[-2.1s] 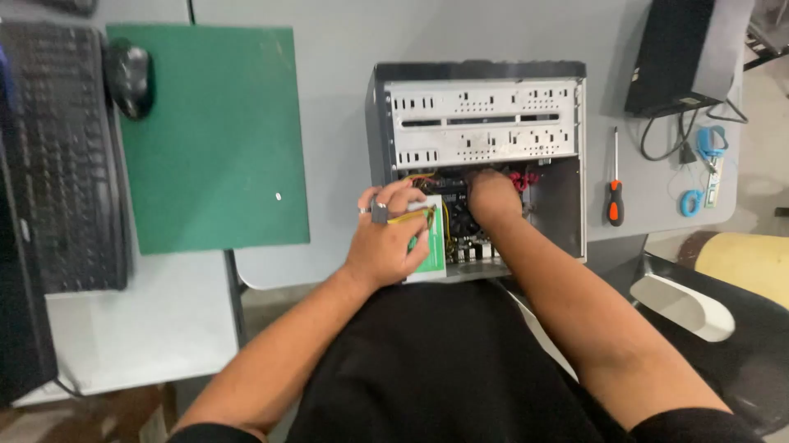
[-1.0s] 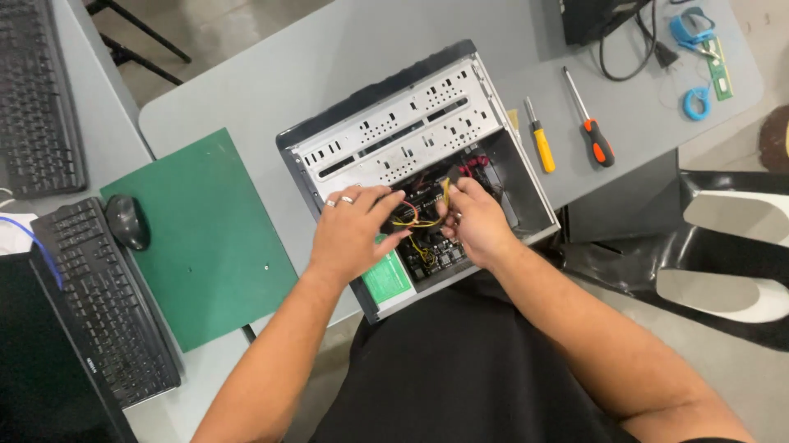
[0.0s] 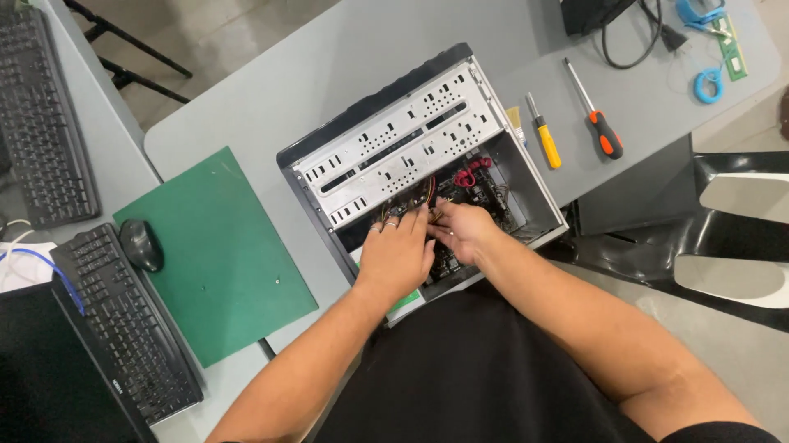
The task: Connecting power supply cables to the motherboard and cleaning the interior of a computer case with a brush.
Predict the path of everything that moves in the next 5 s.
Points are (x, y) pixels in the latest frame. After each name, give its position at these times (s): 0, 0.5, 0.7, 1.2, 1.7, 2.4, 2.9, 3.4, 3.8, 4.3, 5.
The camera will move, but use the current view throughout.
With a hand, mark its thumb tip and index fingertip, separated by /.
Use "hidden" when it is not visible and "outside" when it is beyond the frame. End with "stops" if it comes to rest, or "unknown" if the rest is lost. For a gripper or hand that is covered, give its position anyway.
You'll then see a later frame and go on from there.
power supply cable bundle: (430, 207) (445, 196) (457, 192) (461, 193) (458, 189) (460, 195) (461, 195) (460, 196) (454, 203) (391, 224) (380, 221)
left hand: (431, 242)/(425, 206) (450, 212)/(426, 185) (454, 209)/(429, 177) (460, 218)/(426, 177) (462, 217)/(431, 178) (470, 223)/(435, 181) (464, 219)/(437, 181) (463, 221)/(437, 185) (464, 234)/(433, 195) (382, 244)/(381, 227) (394, 250)/(375, 217)
right hand: (437, 198)/(439, 207) (461, 180)/(452, 196) (471, 178)/(481, 182) (475, 185)/(492, 162) (488, 181)/(495, 170) (480, 173)/(484, 178) (476, 174)/(484, 171) (472, 175)/(481, 174) (461, 188)/(471, 188) (405, 215)/(406, 228) (379, 212)/(372, 212)

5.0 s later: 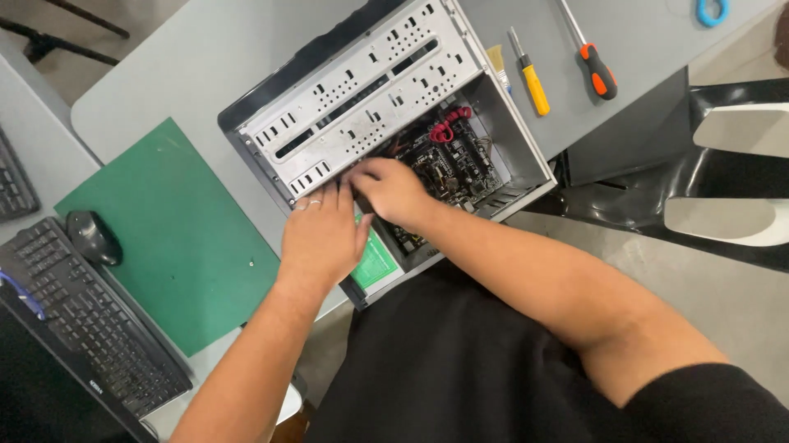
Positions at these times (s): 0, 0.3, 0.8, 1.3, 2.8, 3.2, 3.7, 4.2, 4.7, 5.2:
power supply cable bundle: (353, 185) (377, 163) (367, 170) (402, 163) (431, 167) (432, 166) (446, 158) (443, 137) (431, 158) (429, 158)
left hand: (371, 216)/(347, 180) (380, 212)/(346, 192) (377, 211)/(353, 199) (377, 211)/(361, 196) (432, 149)/(428, 153) (422, 157)/(429, 150) (457, 142)/(460, 144) (443, 125)/(445, 131) (365, 63)/(327, 25) (363, 64)/(326, 28)
right hand: (351, 174)/(344, 175) (384, 148)/(396, 134) (374, 161)/(395, 151) (436, 182)/(435, 166) (448, 174)/(437, 154) (446, 158)/(447, 156) (452, 137)/(459, 140) (456, 131)/(460, 129) (453, 125)/(460, 127) (443, 126)/(455, 117)

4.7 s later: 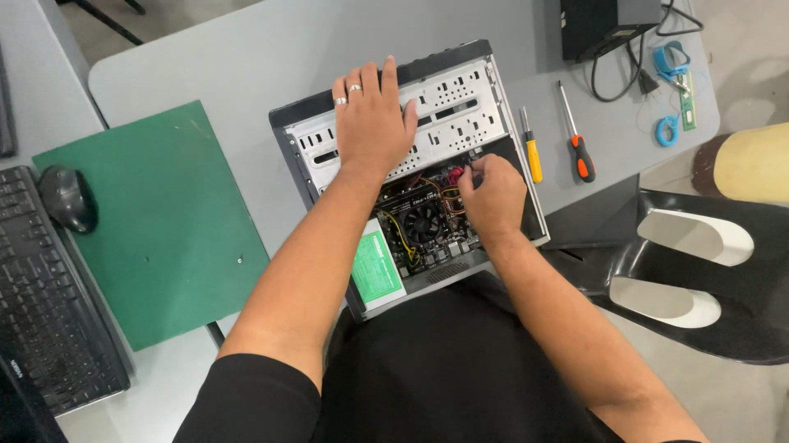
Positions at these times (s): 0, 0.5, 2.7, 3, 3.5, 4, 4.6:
blue and yellow paintbrush: hidden hidden (518, 112) (497, 155) (494, 186) (499, 227) (483, 217)
right hand: (468, 170)/(473, 172) (462, 168)/(473, 163) (531, 159)/(526, 143) (515, 198)/(497, 176) (486, 216)/(480, 199) (490, 232)/(493, 230) (484, 226)/(478, 219)

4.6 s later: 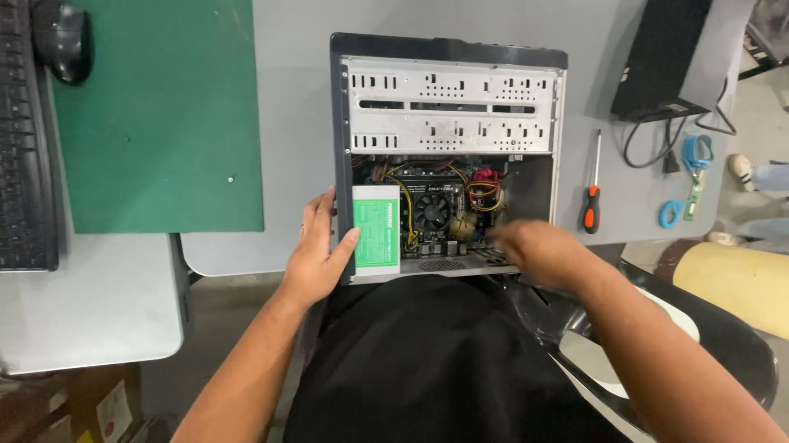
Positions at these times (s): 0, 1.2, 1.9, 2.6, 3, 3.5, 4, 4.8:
open computer case: (446, 160) (446, 165) (456, 163) (432, 166) (476, 160) (397, 155) (426, 148) (401, 151)
blue and yellow paintbrush: (486, 231) (496, 249) (579, 253) (569, 179) (562, 171) stops
black case side panel: (596, 269) (596, 269) (596, 269) (596, 269) (596, 269) (560, 269) (569, 271) (568, 294)
left hand: (355, 229)/(332, 189) (359, 231)/(336, 189) (506, 264)/(516, 259) (504, 237)/(491, 225) (471, 207)/(465, 199) (337, 181)/(305, 179) (377, 166)/(337, 180) (337, 168)/(302, 180)
right hand: (503, 236)/(496, 228) (514, 244)/(513, 249) (589, 285)/(579, 273) (590, 216)/(594, 196) (615, 257)/(607, 257) (543, 280)/(530, 287) (557, 299)/(539, 299) (586, 353)/(557, 364)

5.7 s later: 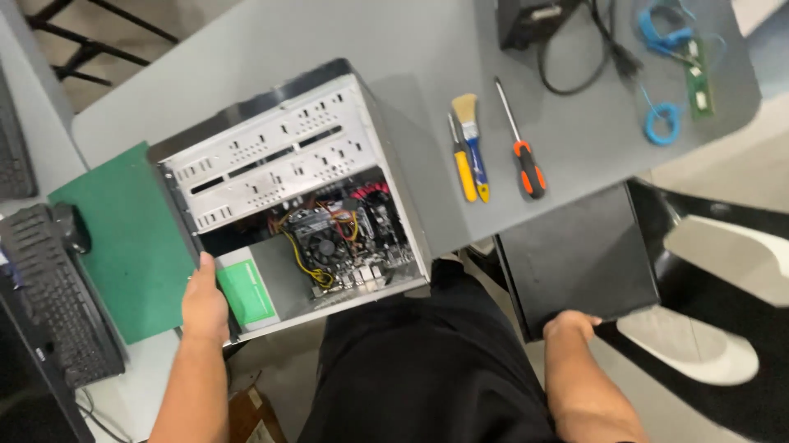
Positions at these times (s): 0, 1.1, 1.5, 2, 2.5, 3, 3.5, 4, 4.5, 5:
open computer case: (292, 206) (308, 204) (299, 217) (290, 215) (287, 210) (292, 211) (281, 212) (267, 218) (288, 217) (293, 221)
blue and yellow paintbrush: (473, 148) (474, 139) (386, 139) (166, 202) (144, 235) (157, 204) (135, 205) (171, 182) (158, 206) (136, 182)
black case side panel: (577, 261) (553, 250) stops
left hand: (203, 260)/(204, 271) (204, 252)/(213, 257) (220, 276)/(223, 250) (230, 279)/(225, 238) (248, 285)/(231, 233) (248, 279)/(231, 231) (242, 280)/(230, 230) (231, 287)/(224, 234) (238, 279)/(228, 231) (228, 281)/(226, 239)
right hand: (556, 302)/(565, 314) (470, 157)/(492, 157) (399, 169)/(398, 135) (197, 251)/(195, 196) (162, 229)/(165, 230) (172, 201)/(169, 198) (145, 202)/(168, 215) (168, 161)/(177, 168) (153, 184)/(164, 197) (129, 177)/(148, 186)

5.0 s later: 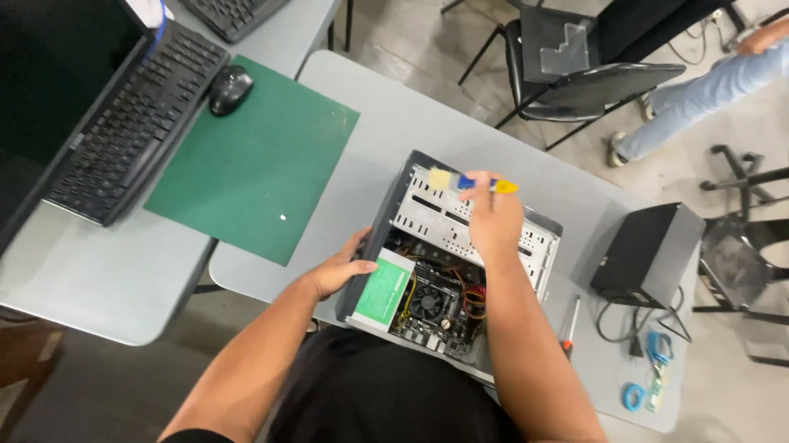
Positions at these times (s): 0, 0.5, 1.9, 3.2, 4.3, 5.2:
blue and yellow paintbrush: (470, 183) (468, 198) (414, 242) (427, 267) (425, 328) (491, 288)
left hand: (381, 266)/(372, 228) (380, 267)/(372, 230) (395, 189)/(392, 181) (416, 167)/(402, 162) (394, 284)/(411, 260) (384, 280)/(406, 271)
right hand: (474, 179)/(453, 184) (483, 197)/(457, 198) (416, 262)/(405, 254) (423, 273)/(410, 266) (419, 321)/(406, 321) (501, 287)/(482, 284)

